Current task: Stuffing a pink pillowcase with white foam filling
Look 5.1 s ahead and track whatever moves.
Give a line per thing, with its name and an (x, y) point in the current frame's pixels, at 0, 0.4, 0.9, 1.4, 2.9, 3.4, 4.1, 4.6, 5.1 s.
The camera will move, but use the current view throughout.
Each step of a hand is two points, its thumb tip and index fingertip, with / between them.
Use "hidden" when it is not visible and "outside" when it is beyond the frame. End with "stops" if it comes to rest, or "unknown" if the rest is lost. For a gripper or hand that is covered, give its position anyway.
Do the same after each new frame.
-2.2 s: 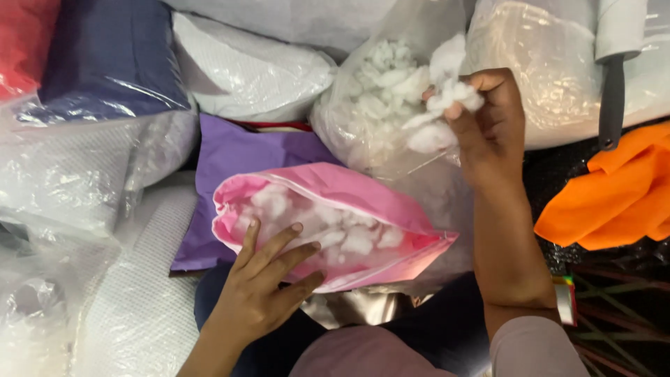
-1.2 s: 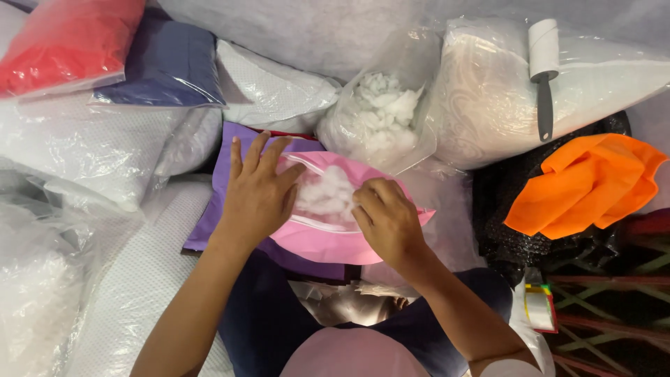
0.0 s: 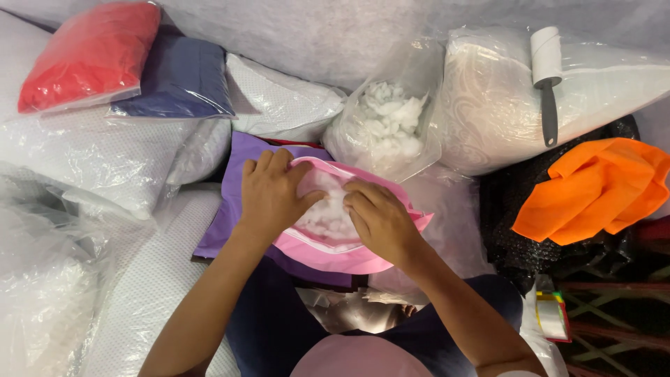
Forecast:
pink pillowcase: (337, 218) (337, 215) (341, 214) (340, 212) (338, 210) (340, 212) (330, 212) (328, 212) (344, 206)
left hand: (324, 193)/(309, 169) (333, 195)/(304, 158) (324, 208)/(330, 189) (345, 263)/(347, 213) (297, 211)/(275, 169) (279, 158)/(275, 152) (266, 157)/(265, 155) (258, 159)/(255, 146) (289, 214)/(284, 209)
right hand: (346, 204)/(343, 202) (355, 218)/(355, 214) (377, 225)/(376, 210) (385, 229)/(387, 222) (340, 231)/(341, 198) (303, 220)/(296, 185) (336, 235)/(328, 210) (382, 241)/(380, 230) (413, 235)/(414, 234)

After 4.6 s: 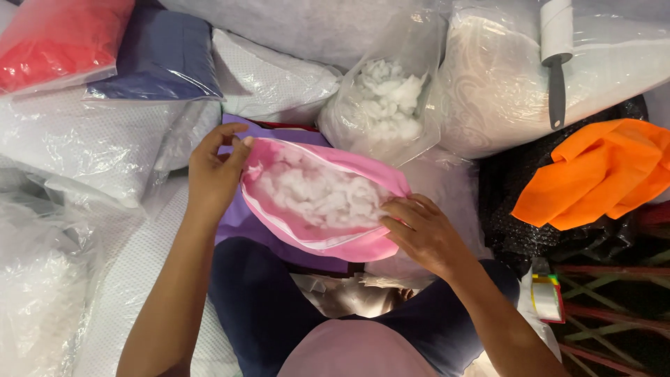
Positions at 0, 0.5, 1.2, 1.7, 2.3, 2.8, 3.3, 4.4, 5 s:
pink pillowcase: (327, 200) (344, 195) (345, 200) (345, 197) (348, 195) (344, 196) (340, 194) (345, 204) (362, 204)
left hand: (252, 142)/(249, 128) (284, 202)/(279, 197) (290, 204)/(277, 177) (365, 266)/(375, 203) (343, 243)/(352, 196) (272, 185)/(258, 173) (255, 167)/(244, 162) (249, 169)/(239, 165) (266, 143)/(262, 135)
right hand: (382, 231)/(380, 220) (415, 226)/(416, 225) (424, 227)/(427, 220) (434, 212)/(432, 211) (438, 212)/(439, 211) (442, 206)/(444, 207) (447, 190)/(443, 191) (464, 202)/(456, 203) (451, 219)/(444, 219)

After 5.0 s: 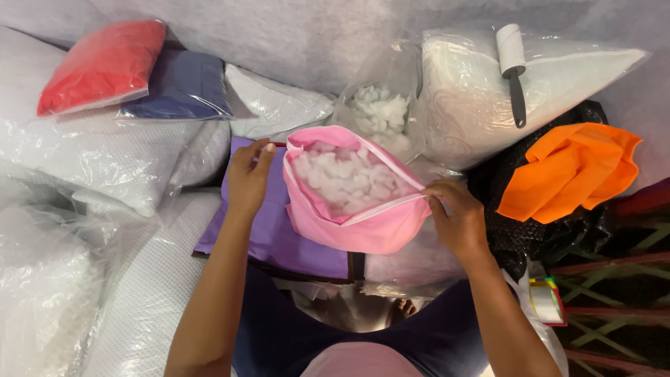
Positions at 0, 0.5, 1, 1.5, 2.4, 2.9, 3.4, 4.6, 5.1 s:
pink pillowcase: (354, 191) (348, 193) (338, 190) (333, 196) (341, 196) (337, 195) (332, 196) (338, 193) (339, 190)
left hand: (271, 146)/(268, 142) (261, 145)/(265, 147) (249, 145)/(253, 149) (248, 153)/(248, 154) (256, 160)/(275, 182) (241, 155)/(262, 177) (239, 148)/(259, 171) (301, 209)/(302, 204) (308, 198)/(301, 184)
right hand: (431, 196)/(423, 194) (444, 191)/(437, 190) (437, 188)/(431, 189) (420, 194)/(417, 192) (296, 225)/(287, 186) (315, 223)/(313, 185) (348, 230)/(346, 203) (419, 199)/(415, 202) (421, 194)/(420, 195)

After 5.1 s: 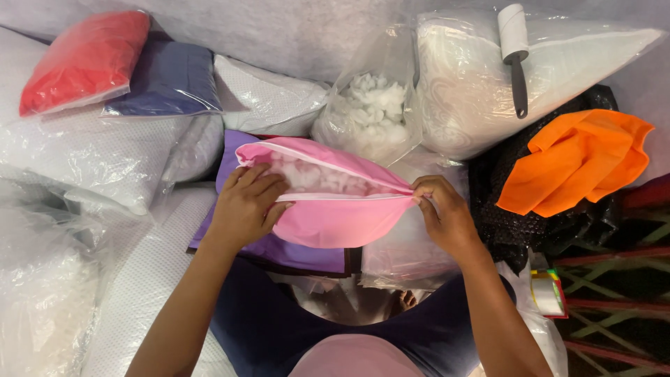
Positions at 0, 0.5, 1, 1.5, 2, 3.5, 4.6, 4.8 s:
pink pillowcase: (327, 192) (329, 192) (328, 196) (327, 195) (324, 193) (322, 195) (319, 199) (311, 195)
left hand: (294, 201)/(287, 185) (309, 207)/(310, 177) (274, 189)/(267, 175) (247, 170)/(241, 162) (239, 154)/(242, 163) (231, 165)/(222, 138) (234, 166)/(207, 157) (291, 227)/(251, 211)
right hand: (416, 194)/(414, 196) (418, 193)/(416, 194) (418, 193)/(411, 191) (418, 192)/(412, 191) (414, 191)/(412, 192) (418, 176)/(417, 175) (408, 203)/(408, 203) (400, 209)/(401, 207)

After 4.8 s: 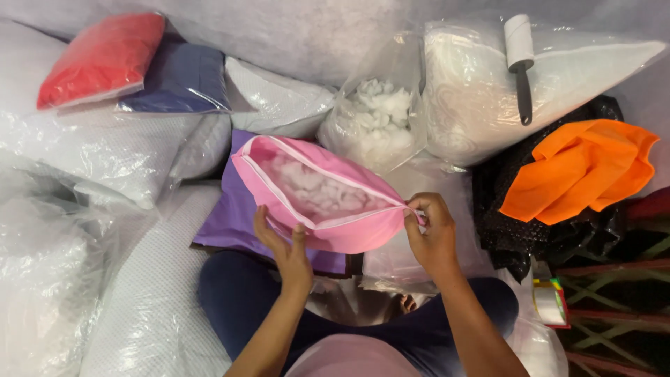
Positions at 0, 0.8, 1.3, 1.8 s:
pink pillowcase: (322, 194) (319, 199) (310, 202) (309, 207)
left hand: (302, 223)/(264, 207) (275, 203)/(267, 180) (276, 199)/(258, 178) (294, 198)/(277, 172)
right hand: (408, 211)/(409, 209) (353, 195)/(350, 177) (345, 192)/(338, 187) (338, 199)/(328, 192)

